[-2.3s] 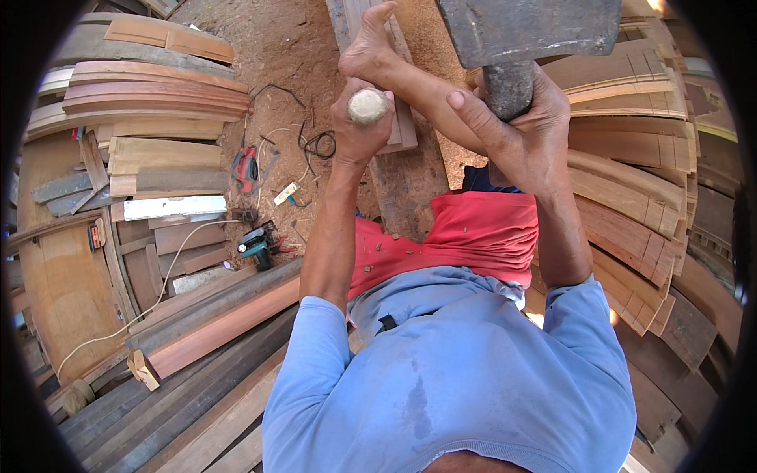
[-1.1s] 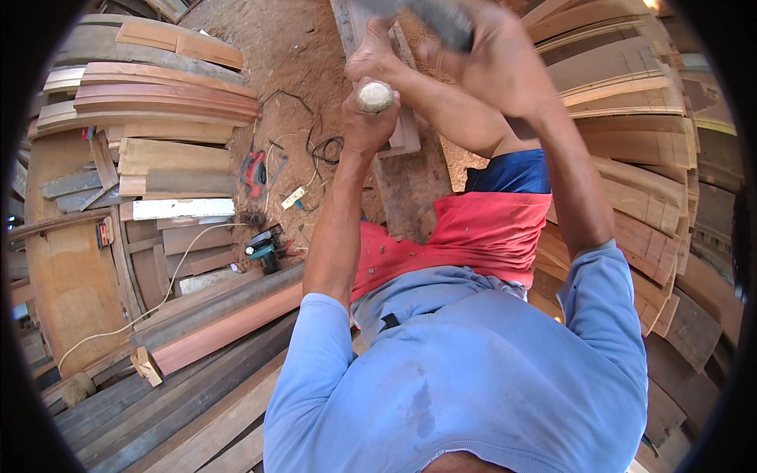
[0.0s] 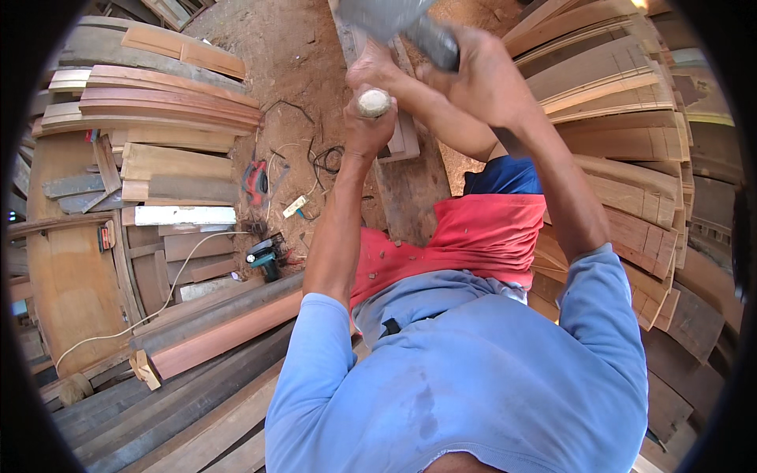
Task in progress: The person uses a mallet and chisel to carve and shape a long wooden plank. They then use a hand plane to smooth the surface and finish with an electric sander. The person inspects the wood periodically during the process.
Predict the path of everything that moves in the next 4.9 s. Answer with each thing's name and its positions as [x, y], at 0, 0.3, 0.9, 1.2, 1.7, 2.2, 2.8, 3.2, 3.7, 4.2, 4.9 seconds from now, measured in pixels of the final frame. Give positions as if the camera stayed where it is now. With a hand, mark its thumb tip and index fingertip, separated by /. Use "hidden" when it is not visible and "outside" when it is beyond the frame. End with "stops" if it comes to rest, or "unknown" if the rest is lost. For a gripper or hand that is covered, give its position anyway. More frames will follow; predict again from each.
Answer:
dark flat-headed mallet: [408, 21] [396, 36] [494, 29] [494, 28] [456, 92] [504, 141] [478, 148] [515, 154] [586, 156] [569, 156] [569, 152]
chisel with worn pale butt: [374, 104] [375, 100] [359, 105] [371, 112] [362, 129] [488, 202] [462, 217] [486, 214] [552, 190] [544, 186] [547, 184]
long grooved wooden plank: [376, 41] [376, 41] [376, 41] [376, 41] [376, 41] [376, 41] [367, 32] [366, 33] [350, 30] [354, 64] [354, 73]
left hand: [393, 98]/[385, 95] [395, 99]/[387, 94] [381, 92]/[370, 98] [395, 99]/[382, 102] [388, 115]/[376, 116] [480, 201]/[463, 161] [407, 139]/[371, 124] [393, 142]/[362, 130] [358, 160]/[324, 127] [367, 176]/[334, 144] [319, 166]/[325, 159]
right hand: [424, 66]/[430, 40] [415, 78]/[428, 57] [463, 80]/[472, 53] [454, 63]/[468, 51] [436, 143]/[433, 118] [485, 169]/[485, 166] [457, 185]/[462, 182] [487, 184]/[488, 180] [562, 163]/[559, 161] [553, 159]/[548, 165] [553, 156]/[547, 166]

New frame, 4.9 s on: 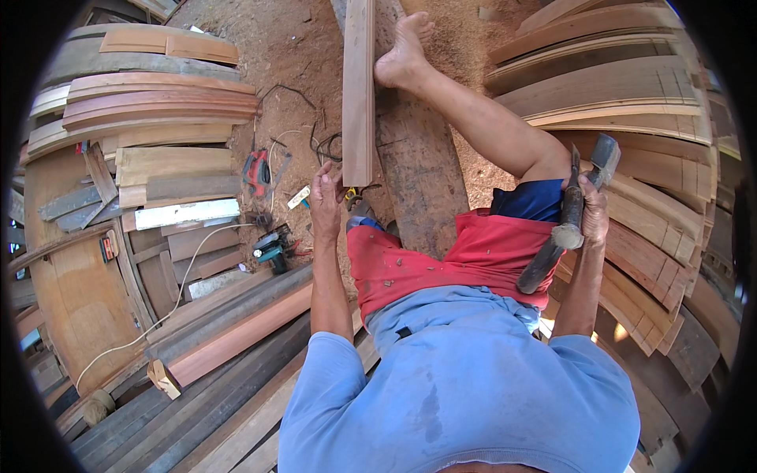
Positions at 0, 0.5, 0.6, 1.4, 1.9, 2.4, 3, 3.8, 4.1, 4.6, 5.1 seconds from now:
dark flat-headed mallet: [597, 171] [596, 172] [594, 172] [590, 172] [600, 175] [594, 172] [575, 164] [480, 155] stops
chisel with worn pale butt: [571, 203] [570, 204] [568, 204] [568, 201] [573, 203] [572, 203] [566, 226] hidden hidden hidden hidden
long grooved wooden plank: [358, 71] [360, 51] [358, 42] [353, 41] [361, 35] [357, 34] [365, 37] [362, 36] [352, 36] [362, 51] outside
left hand: [324, 176]/[329, 164] [375, 148]/[337, 132] [378, 152]/[335, 128] [353, 150]/[354, 141] [379, 140]/[367, 133] [392, 151]/[344, 132] [390, 153]/[349, 136] [388, 155]/[354, 134] [376, 166]/[355, 144] [397, 207]/[425, 186] [318, 98]/[411, 31]
right hand: [580, 175]/[572, 183] [581, 176]/[573, 181] [581, 174]/[572, 179] [579, 175]/[571, 179] [588, 182]/[580, 184] [589, 179]/[577, 182] [570, 203]/[573, 198] outside/[389, 0] outside outside unknown

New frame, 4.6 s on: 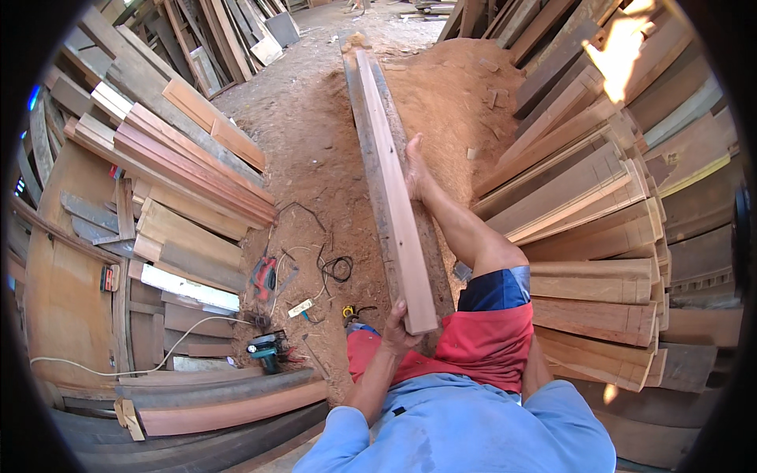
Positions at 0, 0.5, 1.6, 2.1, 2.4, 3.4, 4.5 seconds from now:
long grooved wooden plank: [392, 183] [410, 136] [393, 161] [367, 201] [371, 197] [375, 197] [393, 154]
left hand: [398, 304]/[419, 292] [382, 201]/[425, 174] [368, 214]/[413, 193] [377, 320]/[363, 293] [378, 325]/[350, 296] [378, 323]/[384, 307] [367, 231]/[416, 194]

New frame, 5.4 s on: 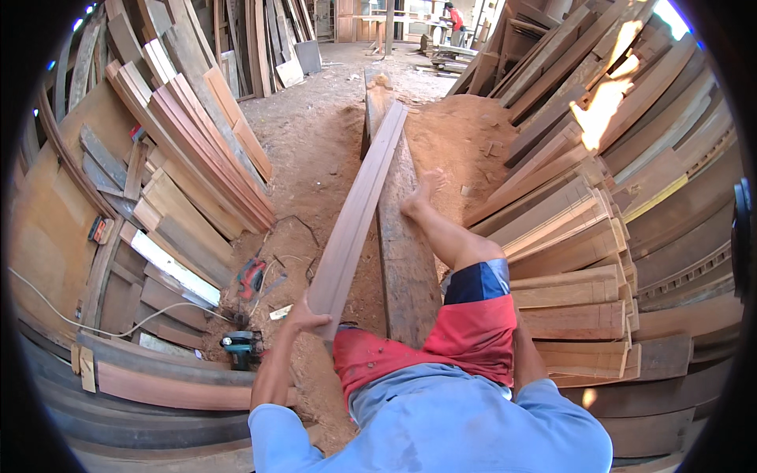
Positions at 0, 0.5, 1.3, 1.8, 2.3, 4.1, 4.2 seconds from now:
long grooved wooden plank: [357, 213] [336, 231] [356, 226] [364, 214] [362, 214] [374, 170] [380, 171]
left hand: [331, 321]/[314, 288] [299, 323]/[286, 296] [278, 319]/[278, 323] [293, 292]/[294, 306] [288, 284]/[285, 305] [291, 188]/[287, 207] [292, 185]/[289, 204]
right hand: [460, 218]/[451, 225] [452, 274]/[466, 268] [424, 262]/[435, 248] [423, 266]/[434, 250] [424, 266]/[437, 252] [371, 159]/[373, 167] [373, 161]/[375, 169]

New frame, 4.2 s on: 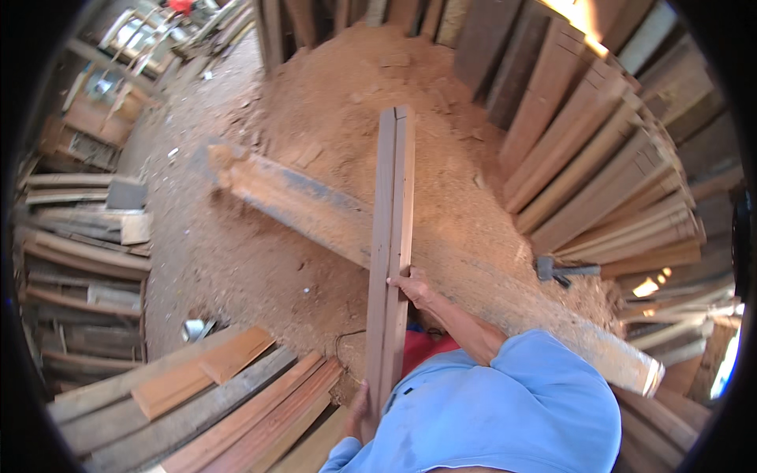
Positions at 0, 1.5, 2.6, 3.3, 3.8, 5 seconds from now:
long grooved wooden plank: [390, 263] [575, 347] [552, 330] [584, 380] [560, 446] [542, 334]
left hand: [362, 378]/[372, 380] [472, 307]/[500, 290] [413, 265]/[434, 251] [433, 401]/[594, 364] outside [428, 294]/[474, 272]
right hand: [391, 279]/[395, 277] [567, 354]/[556, 356] [486, 305]/[476, 299] [588, 408]/[605, 382] [536, 446]/[556, 418] [518, 341]/[513, 328]

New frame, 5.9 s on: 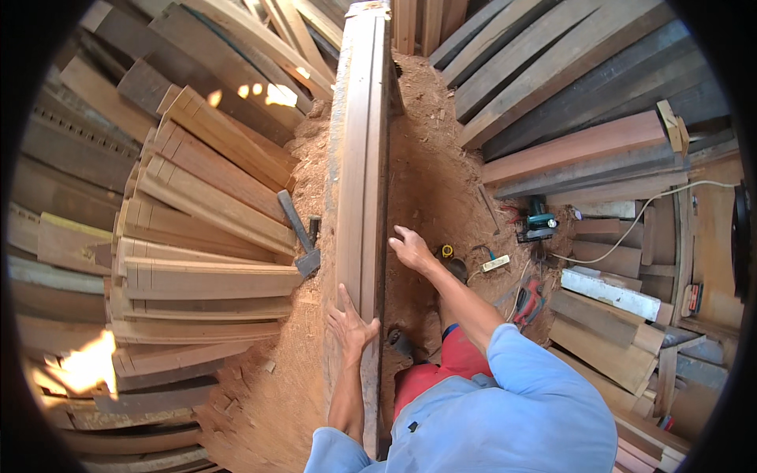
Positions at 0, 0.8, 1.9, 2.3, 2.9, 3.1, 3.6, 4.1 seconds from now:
long grooved wooden plank: [361, 201] [366, 117] stops
wooden hand plane with crossbar: [538, 252] [538, 252] [535, 282] [510, 267] [394, 91] [376, 114] [382, 57] [381, 53]
left hand: [374, 321]/[340, 286] [361, 228]/[355, 191] [346, 237]/[324, 209] [364, 236]/[355, 197] [377, 191]/[358, 155] [384, 156]/[360, 116] [391, 74]/[368, 46] [392, 63]/[374, 42]
right hand: [394, 241]/[400, 229] [490, 329]/[493, 330] [542, 279]/[549, 281] [512, 268]/[509, 281] [394, 116]/[408, 83] [390, 141]/[389, 103] [388, 73]/[393, 45] [391, 68]/[391, 42]

